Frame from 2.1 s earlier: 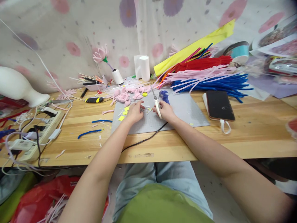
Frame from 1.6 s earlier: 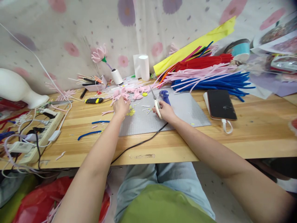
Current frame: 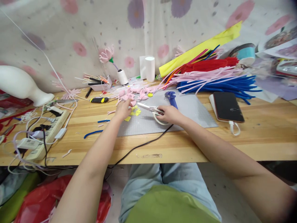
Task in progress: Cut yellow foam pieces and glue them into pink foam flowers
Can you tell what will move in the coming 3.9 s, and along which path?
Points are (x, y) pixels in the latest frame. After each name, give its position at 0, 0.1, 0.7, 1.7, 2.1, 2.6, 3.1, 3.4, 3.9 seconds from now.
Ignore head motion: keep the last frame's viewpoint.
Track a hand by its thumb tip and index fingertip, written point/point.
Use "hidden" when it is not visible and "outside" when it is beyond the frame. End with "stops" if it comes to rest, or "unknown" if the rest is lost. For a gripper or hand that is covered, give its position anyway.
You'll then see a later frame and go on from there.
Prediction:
white-handled scissors: (153, 110) (153, 116) (151, 119) stops
small white strip: (132, 103) (133, 104) (127, 102) (125, 106) (133, 108) (132, 108) (132, 109) (133, 108) (134, 108)
left hand: (130, 109)/(134, 102) (131, 109)/(136, 102) (129, 105)/(126, 99) (126, 106)/(121, 102) (135, 109)/(130, 103) (136, 111)/(130, 103) (137, 110)/(130, 102) (137, 110)/(130, 103) (135, 107)/(136, 109)
right hand: (156, 117)/(158, 115) (156, 118)/(158, 117) (142, 111)/(141, 113) (135, 110)/(133, 110) (135, 109)/(134, 107) (134, 108)/(134, 108) (131, 108)/(133, 109) (132, 108)/(134, 111) (132, 106)/(135, 108)

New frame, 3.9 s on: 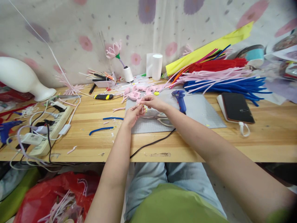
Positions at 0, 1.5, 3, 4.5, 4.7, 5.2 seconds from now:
small white strip: (142, 106) (127, 102) (144, 106) stops
left hand: (143, 104)/(143, 107) (128, 101)/(127, 102) (146, 105)/(145, 107) (148, 107)/(146, 108) stops
right hand: (140, 103)/(142, 105) (149, 100)/(147, 94) (146, 104)/(147, 105) (147, 104)/(148, 108) stops

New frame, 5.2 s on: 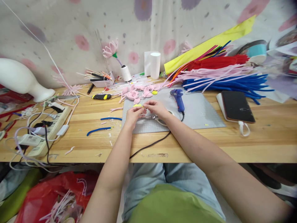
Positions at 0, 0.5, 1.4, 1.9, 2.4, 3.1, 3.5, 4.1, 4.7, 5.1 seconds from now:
small white strip: (143, 107) (140, 107) (142, 105) (142, 106) (142, 108) (147, 107) (120, 107) (118, 108) (120, 105) (122, 104)
left hand: (146, 108)/(144, 109) (141, 105)/(139, 105) (145, 108)/(143, 108) (145, 109)/(144, 108) (147, 109)/(145, 109) (149, 113)/(146, 113) (115, 105)/(115, 105) (120, 106)/(116, 106) (121, 107)/(121, 107) (123, 106)/(121, 107)
right hand: (143, 106)/(144, 107) (139, 108)/(142, 102) (142, 104)/(142, 104) (142, 106)/(143, 107) (142, 107)/(141, 108) (146, 101)/(148, 102) (147, 99)/(150, 101) (145, 102)/(148, 103) stops

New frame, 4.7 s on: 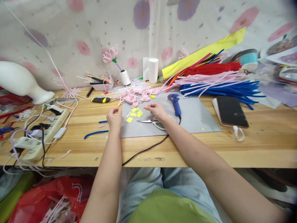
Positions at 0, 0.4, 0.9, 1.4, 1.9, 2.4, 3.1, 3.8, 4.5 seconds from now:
small white strip: (119, 108) (120, 107) (141, 109) (137, 111) (141, 110) stops
left hand: (119, 110)/(120, 110) (121, 109)/(120, 110) (144, 111)/(140, 105) (141, 114)/(137, 109) (146, 112)/(140, 106) (144, 112)/(136, 105) (143, 112)/(134, 108) stops

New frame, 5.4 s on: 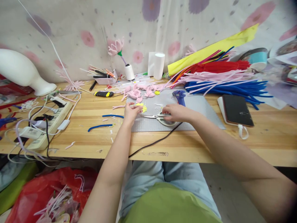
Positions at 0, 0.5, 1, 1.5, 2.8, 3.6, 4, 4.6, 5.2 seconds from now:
white-handled scissors: (158, 117) (163, 105) (159, 106) (158, 105) (150, 95) (152, 100) (147, 96) (146, 97) (158, 107)
small white strip: (140, 107) (134, 106) (139, 107) (139, 107) (144, 106) (143, 106) (143, 106) (143, 106) (141, 106)
left hand: (143, 106)/(133, 104) (136, 106)/(127, 103) (141, 110)/(135, 103) (141, 111)/(136, 104) (147, 107)/(138, 105) (146, 106)/(136, 104) (147, 107)/(138, 104) (147, 107)/(138, 104) (144, 106)/(135, 103)
right hand: (166, 118)/(164, 115) (169, 112)/(168, 106) (163, 107)/(163, 101) (162, 107)/(161, 101) (144, 105)/(149, 100) (148, 107)/(155, 104) (143, 106)/(147, 101) (142, 106)/(146, 101) (156, 115)/(160, 109)

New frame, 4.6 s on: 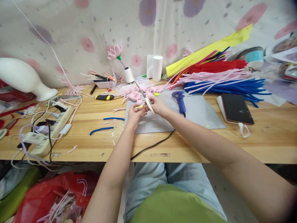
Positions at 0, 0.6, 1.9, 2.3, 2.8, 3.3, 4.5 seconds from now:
white-handled scissors: (146, 99) (159, 108) (159, 109) (160, 107) (150, 98) (152, 104) (156, 109)
right hand: (142, 107)/(147, 103) (157, 117)/(160, 110) (158, 115)/(164, 111) (159, 113)/(164, 108) (144, 110)/(150, 103) (149, 112)/(156, 108) (153, 115)/(159, 112)

